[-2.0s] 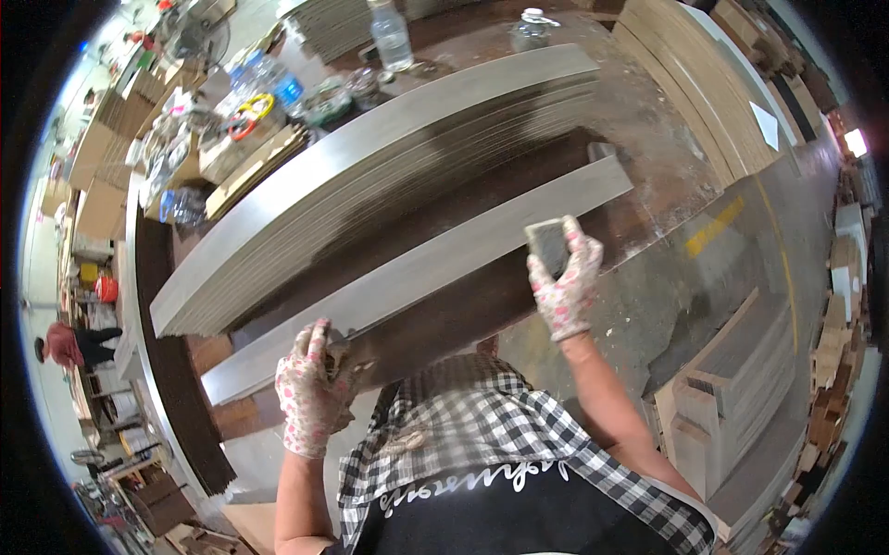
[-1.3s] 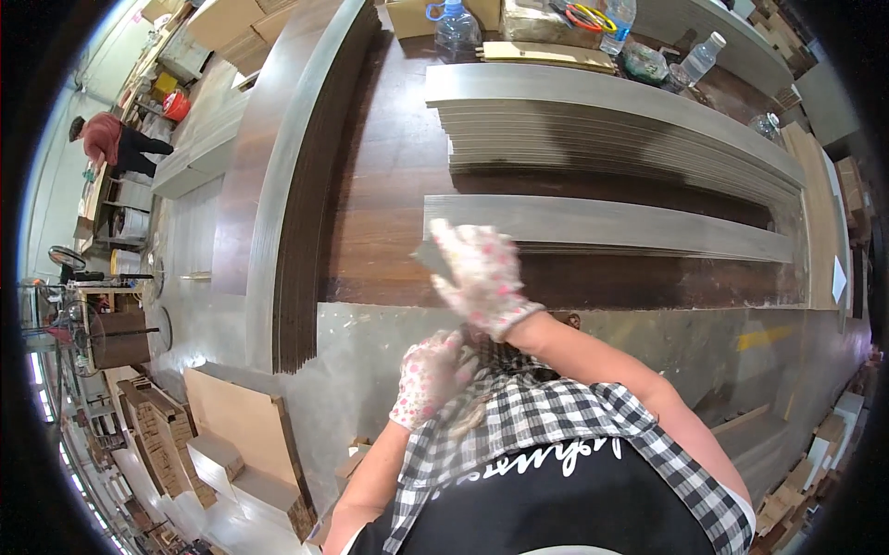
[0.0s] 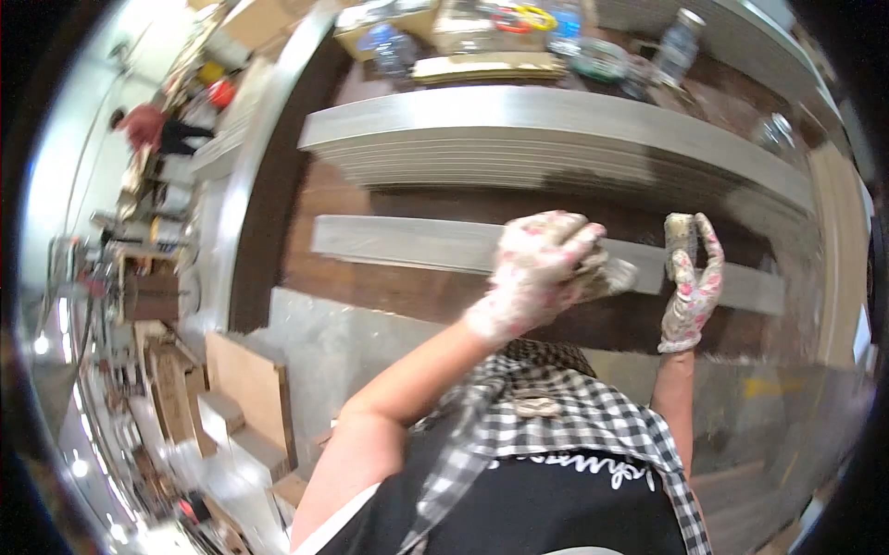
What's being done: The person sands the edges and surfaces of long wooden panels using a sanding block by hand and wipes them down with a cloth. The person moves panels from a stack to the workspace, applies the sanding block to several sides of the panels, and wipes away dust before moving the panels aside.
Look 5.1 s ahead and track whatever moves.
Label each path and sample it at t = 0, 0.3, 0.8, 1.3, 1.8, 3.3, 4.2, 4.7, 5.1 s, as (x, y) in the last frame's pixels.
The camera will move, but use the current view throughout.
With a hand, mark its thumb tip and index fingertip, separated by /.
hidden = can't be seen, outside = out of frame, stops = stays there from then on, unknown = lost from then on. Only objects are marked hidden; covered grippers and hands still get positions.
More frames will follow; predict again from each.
sanding block: (679, 241) (674, 232) (678, 229) (547, 210) (800, 282) (587, 199) (389, 214) (336, 220) (331, 255)
crumpled wiping cloth: (600, 275) (402, 230) (515, 251) (606, 257) (768, 317) (523, 292) (413, 313) (409, 311) (419, 315)
long grey wooden panel: (576, 261) (576, 261) (576, 261) (576, 261) (582, 257) (272, 127) (227, 197) stops
left hand: (585, 278)/(598, 234) (370, 217)/(371, 217) (531, 253)/(519, 209) (472, 230)/(471, 209) (481, 282)/(488, 215) (269, 189)/(242, 187) (415, 320)/(402, 306) (411, 329)/(413, 282) (417, 349)/(430, 304)
right hand: (686, 249)/(709, 222) (675, 236)/(696, 210) (678, 233)/(698, 209) (531, 235)/(569, 183) (806, 272)/(822, 287) (591, 205)/(625, 168) (388, 227)/(387, 189) (349, 238)/(340, 207) (351, 269)/(330, 250)

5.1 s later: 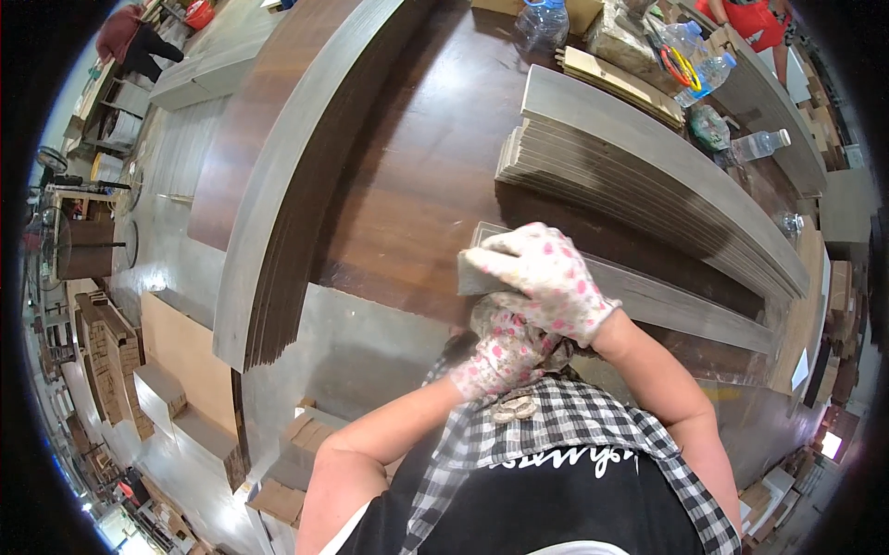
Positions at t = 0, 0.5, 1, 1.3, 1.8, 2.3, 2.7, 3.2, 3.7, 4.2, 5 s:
sanding block: (481, 272) (537, 231) (551, 246) (602, 255) (671, 290) (736, 311) (770, 329) (760, 321) (739, 318) (519, 233) (474, 287)
crumpled wiping cloth: (535, 340) (544, 349) (531, 351) (534, 356) (624, 364) (662, 329) (664, 329) (659, 329) (621, 339) (486, 318) (495, 357)
long grey wooden panel: (639, 296) (639, 296) (639, 296) (639, 296) (639, 296) (650, 304) (646, 305) (634, 300) (617, 285) stops
left hand: (529, 376)/(552, 330) (530, 364)/(561, 315) (515, 357)/(544, 317) (526, 355)/(559, 319) (616, 366)/(629, 344) (661, 332)/(672, 312) (662, 329)/(669, 318) (654, 331)/(670, 313) (613, 349)/(625, 340) (546, 345)/(540, 336) (499, 377)/(509, 351)
right hand: (510, 296)/(489, 268) (543, 257)/(546, 214) (558, 271)/(565, 233) (601, 281)/(617, 251) (669, 309)/(678, 283) (735, 316)/(739, 310) (771, 324)/(777, 325) (759, 320)/(762, 317) (733, 323)/(748, 312) (517, 251)/(529, 214) (499, 314)/(484, 290)

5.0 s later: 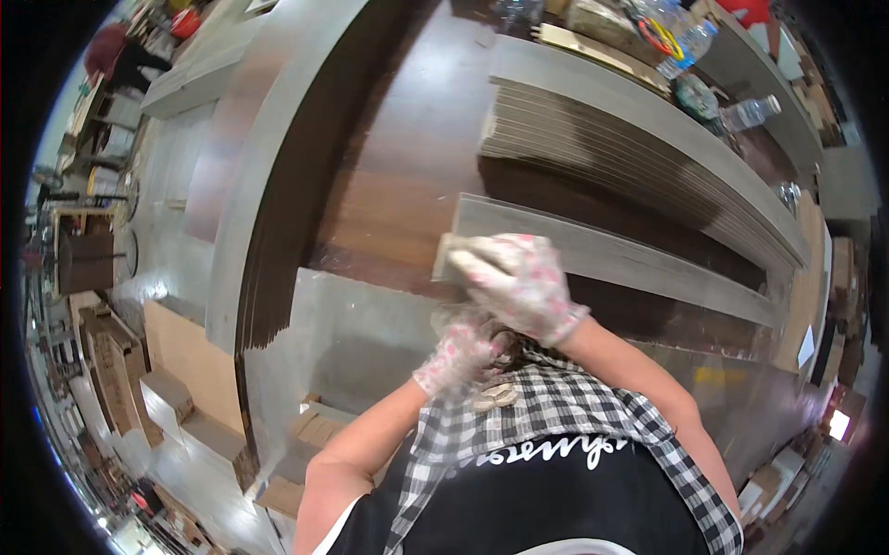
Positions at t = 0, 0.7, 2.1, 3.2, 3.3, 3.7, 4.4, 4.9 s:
sanding block: (456, 259) (659, 303) (719, 324) (730, 262) (729, 261) (726, 257) (629, 234) (706, 258)
crumpled wiping cloth: (489, 337) (530, 332) (671, 330) (445, 202) (570, 219) (385, 185) (662, 267) (717, 280)
left hand: (494, 357)/(503, 330) (519, 357)/(530, 332) (671, 352)/(666, 317) (445, 194)/(434, 163) (524, 223)/(527, 203) (391, 195)/(378, 169) (606, 218)/(608, 183) (633, 286)/(647, 238)
right hand: (485, 287)/(465, 261) (639, 313)/(668, 290) (713, 333)/(734, 314) (731, 266)/(749, 259) (730, 266)/(746, 256) (725, 263)/(745, 254) (621, 253)/(656, 218) (697, 271)/(721, 257)

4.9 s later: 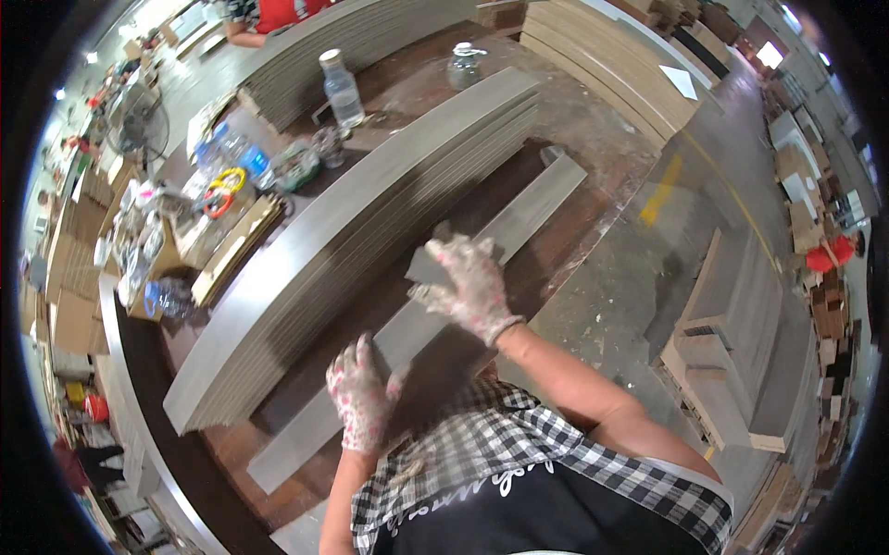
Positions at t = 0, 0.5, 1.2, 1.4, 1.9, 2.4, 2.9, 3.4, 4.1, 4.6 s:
sanding block: (429, 265) (516, 178) (624, 173) (619, 181) (533, 217) (591, 150) (578, 158) (599, 200) (493, 185) (615, 145)
crumpled wiping cloth: (465, 257) (520, 206) (609, 202) (621, 216) (519, 277) (442, 327) (446, 325) (445, 324) (505, 220) (589, 186)
long grey wooden panel: (421, 319) (439, 309) (445, 287) (466, 271) (466, 271) (468, 268) (471, 263) (476, 262) (423, 292) (432, 294)
left hand: (399, 373)/(361, 338) (395, 387)/(354, 350) (379, 386)/(342, 346) (398, 373)/(353, 330) (514, 287)/(494, 259) (456, 336)/(433, 312) (469, 328)/(436, 312) (442, 304)/(428, 292) (421, 358)/(374, 309) (378, 381)/(353, 337)
right hand: (438, 282)/(439, 242) (525, 175)/(533, 157) (620, 178)/(630, 164) (619, 185)/(619, 168) (546, 229)/(533, 188) (594, 156)/(595, 143) (583, 165)/(585, 150) (608, 215)/(595, 187) (495, 199)/(503, 157) (613, 150)/(625, 131)

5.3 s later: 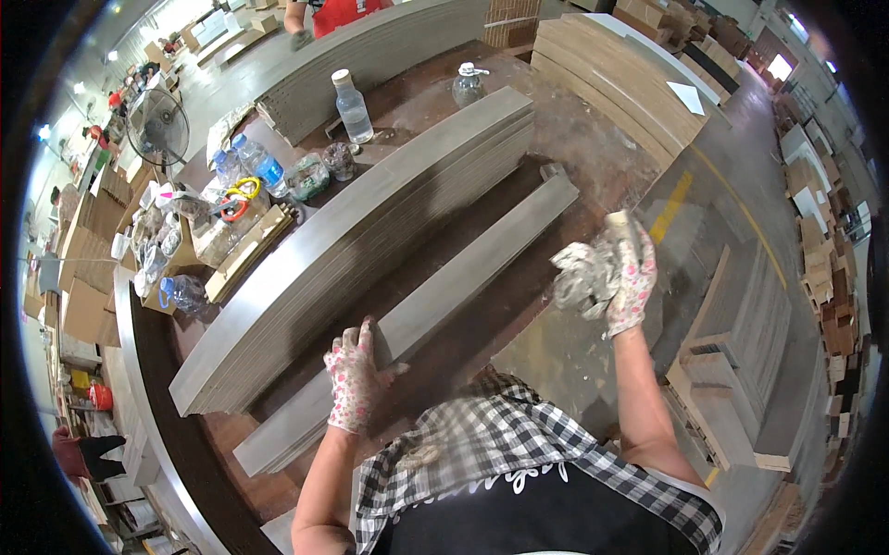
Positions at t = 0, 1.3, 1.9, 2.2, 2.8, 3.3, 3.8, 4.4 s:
sanding block: (621, 233) (283, 392) (236, 443) (239, 436) (247, 441) (272, 424) (342, 359) (506, 206)
crumpled wiping cloth: (585, 275) (379, 423) (377, 411) (376, 410) (384, 423) (371, 442) (374, 446) (383, 385)
long grey wooden panel: (424, 308) (364, 362) (362, 357) (365, 361) (368, 363) (355, 373) (359, 370) (419, 325)
left hand: (398, 366)/(366, 320) (387, 431)/(369, 418) (396, 420)/(378, 392) (394, 416)/(379, 392) (402, 425)/(395, 405) (382, 437)/(372, 424) (377, 443)/(366, 434) (393, 390)/(358, 339)
right hand: (621, 238)/(630, 220) (295, 397)/(272, 374) (241, 446)/(229, 425) (244, 442)/(233, 420) (265, 439)/(242, 421) (292, 425)/(270, 401) (364, 363)/(348, 335) (498, 225)/(494, 199)

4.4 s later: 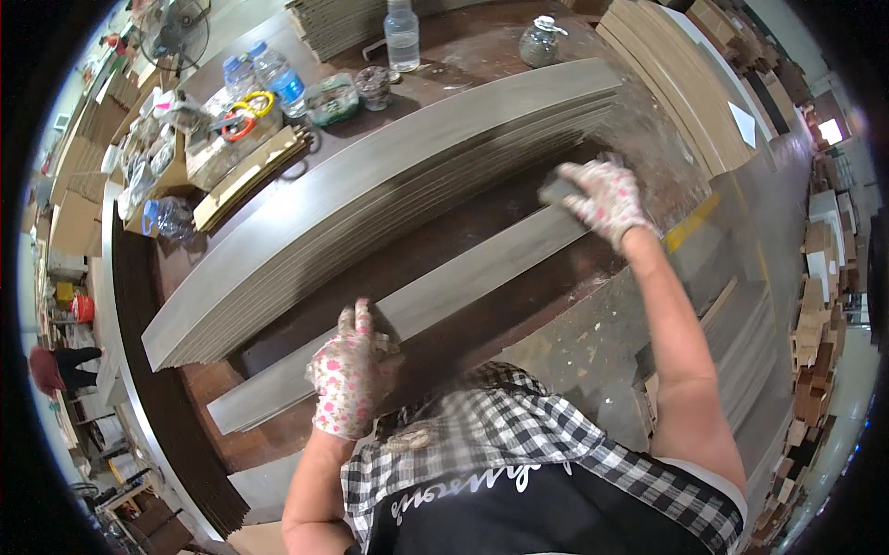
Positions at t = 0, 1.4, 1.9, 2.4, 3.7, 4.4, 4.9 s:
sanding block: (561, 190) (598, 235) (555, 264) (521, 283) (446, 313) (450, 236) (511, 208)
crumpled wiping cloth: (381, 361) (355, 373) (365, 370) (366, 431) (383, 424) (378, 330) (221, 455)
long grey wooden panel: (431, 296) (459, 264) (452, 271) (406, 302) stops
left hand: (391, 368)/(361, 304) (364, 362)/(342, 315) (373, 367)/(348, 306) (371, 434)/(370, 406) (384, 426)/(378, 407) (384, 343)/(366, 308) (196, 441)/(188, 433)
right hand: (548, 209)/(549, 177) (597, 241)/(633, 209) (562, 273)/(595, 224) (496, 310)/(532, 268) (447, 330)/(446, 290) (457, 252)/(468, 208) (509, 219)/(521, 181)

